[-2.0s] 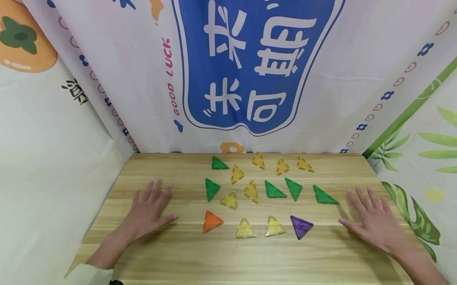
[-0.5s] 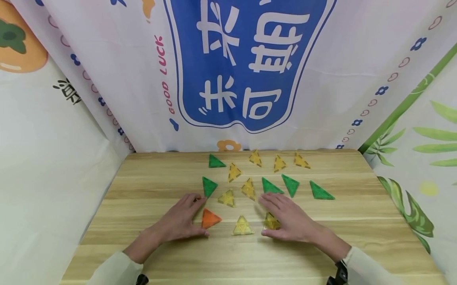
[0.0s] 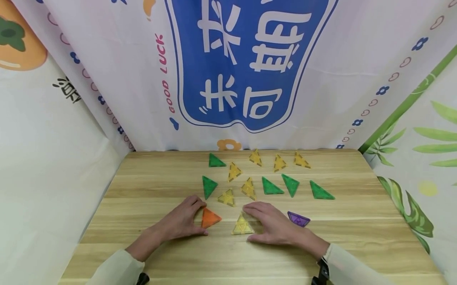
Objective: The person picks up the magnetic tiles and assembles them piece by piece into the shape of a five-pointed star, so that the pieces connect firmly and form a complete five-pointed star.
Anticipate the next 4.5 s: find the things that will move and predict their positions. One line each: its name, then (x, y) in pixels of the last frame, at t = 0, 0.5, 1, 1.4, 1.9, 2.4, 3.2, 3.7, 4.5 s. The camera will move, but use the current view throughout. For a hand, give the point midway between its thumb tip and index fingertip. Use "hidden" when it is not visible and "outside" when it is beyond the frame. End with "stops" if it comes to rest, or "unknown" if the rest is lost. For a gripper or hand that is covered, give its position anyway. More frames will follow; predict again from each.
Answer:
pale yellow equilateral tile: (243, 226) (241, 226) (239, 227) (233, 226) (228, 225) (226, 227) (226, 226) (222, 222) (216, 215)
pale yellow equilateral tile: (227, 198) (227, 198) (227, 198) (227, 198) (227, 198) (227, 198) (226, 199) (227, 200) (235, 205)
left hand: (202, 218) (202, 218) (204, 218) (205, 220) (205, 221) (209, 223) (213, 226) (209, 225) (205, 219)
right hand: (239, 223) (235, 224) (232, 223) (227, 222) (222, 222) (220, 224) (224, 201) (222, 200) (232, 205)

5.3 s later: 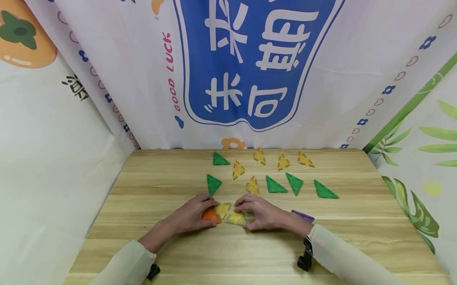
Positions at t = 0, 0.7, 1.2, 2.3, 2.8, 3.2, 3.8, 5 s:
orange triangular tile: (211, 216) (214, 218) (216, 228) (218, 232) (222, 231) (227, 231) stops
pale yellow equilateral tile: (236, 219) (236, 215) (237, 213) (232, 209) (231, 207) (231, 206) (232, 207) (233, 211)
pale yellow equilateral tile: (276, 219) (276, 219) (276, 219) (276, 222) (269, 220) (257, 213) (246, 207) (244, 205)
left hand: (212, 214) (212, 215) (215, 214) (216, 218) (216, 218) (220, 218) (222, 219) (226, 218)
right hand: (232, 218) (234, 214) (255, 217) (270, 221) (265, 221) (252, 216) (241, 211) (263, 212)

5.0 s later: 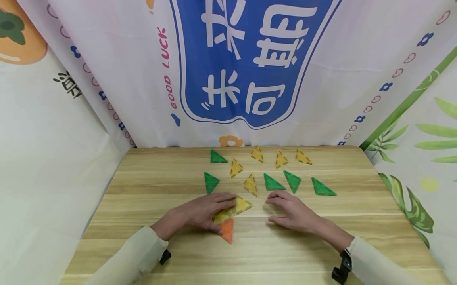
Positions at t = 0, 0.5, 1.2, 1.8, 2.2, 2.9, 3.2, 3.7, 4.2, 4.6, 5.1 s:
orange triangular tile: (227, 230) hidden hidden (228, 229) (229, 229) (228, 229) (228, 229) (227, 229) (216, 234) (203, 237) (181, 234)
pale yellow equilateral tile: (222, 217) hidden hidden (222, 217) (222, 217) (222, 217) (223, 217) (221, 217) (210, 222) (196, 225) (177, 222)
pale yellow equilateral tile: (231, 210) hidden hidden (231, 209) (231, 209) (231, 209) (231, 209) (229, 210) (219, 213) (205, 215) (186, 212)
pale yellow equilateral tile: (242, 205) hidden hidden (242, 204) (241, 204) (241, 204) (240, 203) (237, 203) (227, 208) (214, 211) (196, 209)
purple triangular tile: hidden (300, 217) (297, 219) (269, 223) (256, 226) (245, 228) (241, 229) (240, 229) (229, 233) (216, 235) (194, 233)
right hand: (261, 210) (285, 215) (283, 220) (256, 224) (242, 226) (231, 229) (229, 230) (235, 217) (224, 224) (212, 227) (193, 225)

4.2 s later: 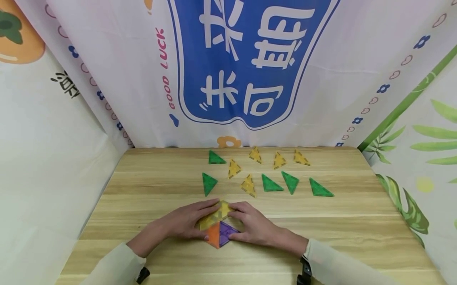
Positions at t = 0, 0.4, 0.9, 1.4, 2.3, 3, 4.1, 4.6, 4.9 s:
orange triangular tile: (214, 234) (200, 237) (179, 234) (159, 231) (141, 225) (137, 223) stops
pale yellow equilateral tile: (208, 222) (194, 225) (175, 222) (156, 219) (138, 213) hidden (140, 210) stops
pale yellow equilateral tile: (216, 214) (203, 215) (184, 212) (166, 210) (148, 205) (148, 201) stops
pale yellow equilateral tile: (225, 209) (212, 211) (194, 209) (176, 206) (159, 201) (160, 197) stops
purple triangular tile: (226, 234) (213, 235) (192, 233) (173, 229) (156, 223) (164, 223) stops
left hand: (210, 220) (196, 223) (175, 221) (157, 217) (141, 212) (155, 201) (203, 185) stops
right hand: (222, 224) (210, 227) (191, 225) (174, 220) (158, 213) (186, 206) (244, 186) (241, 188) (240, 189)

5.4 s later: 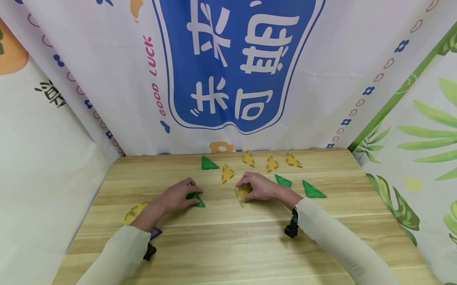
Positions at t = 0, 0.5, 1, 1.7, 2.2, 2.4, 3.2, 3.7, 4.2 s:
green right-triangle tile: (196, 199) (198, 209) (198, 209) (200, 203) (201, 202) (202, 201) (192, 197) (187, 192) (186, 195)
amber right-triangle tile: (241, 193) (241, 193) (238, 195) (230, 196) (216, 198) (212, 199) (203, 195) (198, 192) (197, 193)
left hand: (195, 197) (196, 201) (193, 207) (195, 202) (197, 202) (198, 201) (189, 196) (187, 188) (196, 169)
right hand: (232, 194) (232, 191) (232, 190) (225, 192) (212, 195) (208, 197) (200, 197) (199, 191) (218, 176)

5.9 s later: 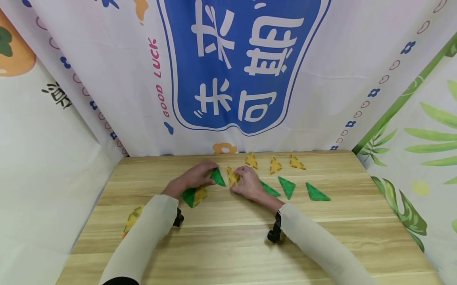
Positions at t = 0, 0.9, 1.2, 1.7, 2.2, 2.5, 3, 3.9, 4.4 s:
green right-triangle tile: (270, 189) (270, 189) (270, 189) (270, 189) (270, 189) (267, 190) (267, 190) (258, 189) (251, 189)
green right-triangle tile: (287, 187) (287, 187) (287, 187) (287, 187) (287, 187) (287, 187) (286, 187) (277, 187) (265, 188)
left hand: (212, 174) (215, 180) (217, 180) (235, 185) (251, 188) (256, 187) (258, 188) (249, 185) (242, 185)
right hand: (226, 180) (223, 186) (227, 187) (250, 192) (274, 191) (280, 191) (281, 190) (272, 191) (260, 192)

